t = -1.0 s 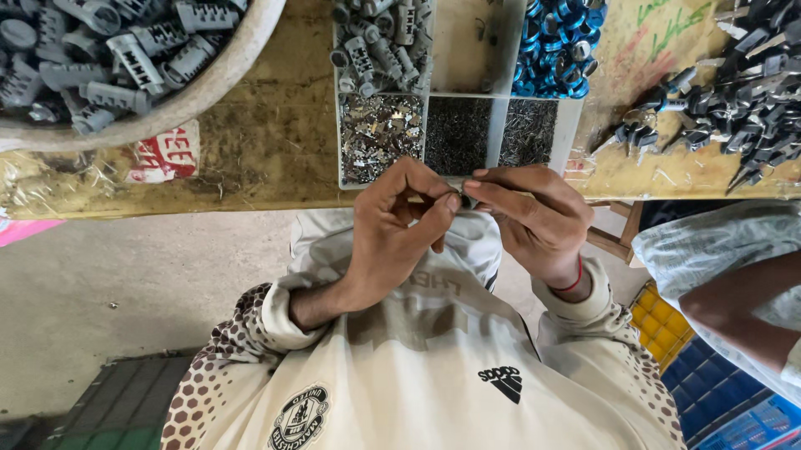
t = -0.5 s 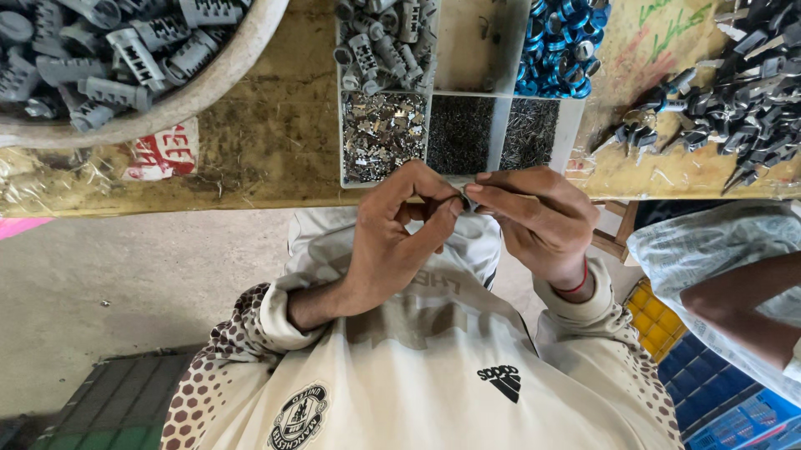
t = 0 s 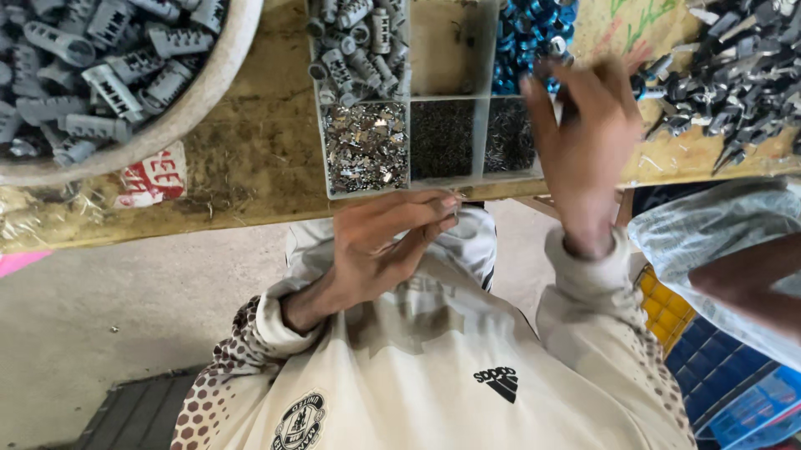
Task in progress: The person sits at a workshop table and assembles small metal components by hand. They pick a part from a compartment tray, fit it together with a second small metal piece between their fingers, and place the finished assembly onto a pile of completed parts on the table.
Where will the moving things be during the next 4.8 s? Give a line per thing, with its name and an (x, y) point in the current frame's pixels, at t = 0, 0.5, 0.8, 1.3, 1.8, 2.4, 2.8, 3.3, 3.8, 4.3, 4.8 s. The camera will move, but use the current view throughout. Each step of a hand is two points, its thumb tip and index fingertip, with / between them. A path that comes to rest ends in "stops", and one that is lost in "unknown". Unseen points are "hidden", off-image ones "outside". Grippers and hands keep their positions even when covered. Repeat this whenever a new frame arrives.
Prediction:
blue metal cap: hidden (478, 201) (474, 200) (467, 226) (482, 210) (475, 205) hidden hidden hidden hidden hidden
black-headed key: hidden hidden hidden hidden (673, 142) (515, 202) (495, 179) (589, 104) hidden hidden hidden
left hand: (441, 221)/(446, 206) (453, 213)/(450, 204) (457, 216)/(448, 215) (460, 234)/(459, 212) (474, 219)/(487, 192) (461, 217)/(484, 186) (464, 214)/(483, 191) (395, 157)/(392, 135) (359, 162)/(357, 146) (386, 160)/(392, 150) (433, 168)/(441, 147)
right hand: (525, 84)/(547, 99) (494, 210)/(481, 185) (492, 206)/(483, 190) (489, 221)/(490, 195) (671, 153)/(673, 140) (517, 200)/(534, 192) (500, 190)/(504, 168) (622, 91)/(658, 40) (442, 158)/(441, 134) (435, 161)/(439, 148) (463, 164)/(458, 163)

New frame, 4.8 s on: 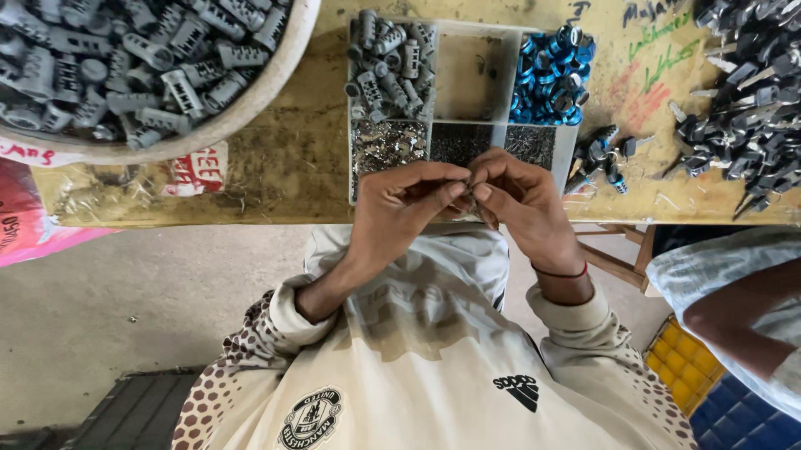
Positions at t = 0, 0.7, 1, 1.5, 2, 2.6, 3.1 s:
small silver metal plate: (464, 189) (471, 209) (454, 212) (468, 211) (482, 231) (479, 226) (477, 221)
left hand: (452, 190)/(461, 171) (459, 225)/(463, 214) (443, 215)/(451, 201) (458, 217)/(463, 205) (475, 232)/(480, 228) (473, 230)/(473, 218) (471, 229)/(472, 217)
right hand: (481, 189)/(476, 187) (481, 209)/(489, 186) (520, 182)/(528, 177) (521, 190)/(525, 179) (486, 247)/(498, 240) (484, 237)/(493, 232) (482, 236)/(489, 228)

